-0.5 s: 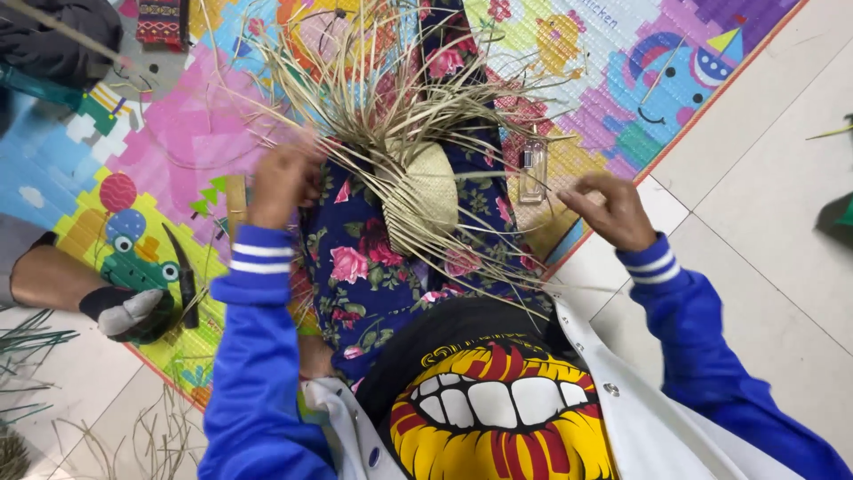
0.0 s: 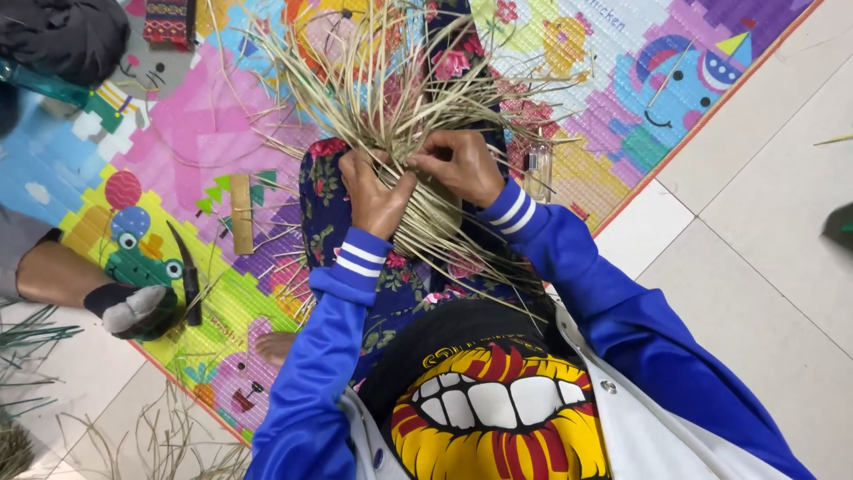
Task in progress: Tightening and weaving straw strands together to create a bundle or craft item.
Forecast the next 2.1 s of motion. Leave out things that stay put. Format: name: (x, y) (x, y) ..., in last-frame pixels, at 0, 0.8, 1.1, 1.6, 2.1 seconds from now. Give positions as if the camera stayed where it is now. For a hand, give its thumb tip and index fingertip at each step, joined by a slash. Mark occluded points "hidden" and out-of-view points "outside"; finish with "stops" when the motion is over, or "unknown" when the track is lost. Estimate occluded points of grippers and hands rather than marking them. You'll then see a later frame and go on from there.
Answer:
left hand: (411, 177)/(387, 163) (401, 190)/(377, 164) (388, 204)/(374, 200) (382, 206)/(377, 198) (379, 208)/(377, 197)
right hand: (411, 162)/(420, 162) (331, 303)/(342, 303) (323, 333)/(328, 331) (464, 198)/(472, 133) (397, 188)/(377, 178)

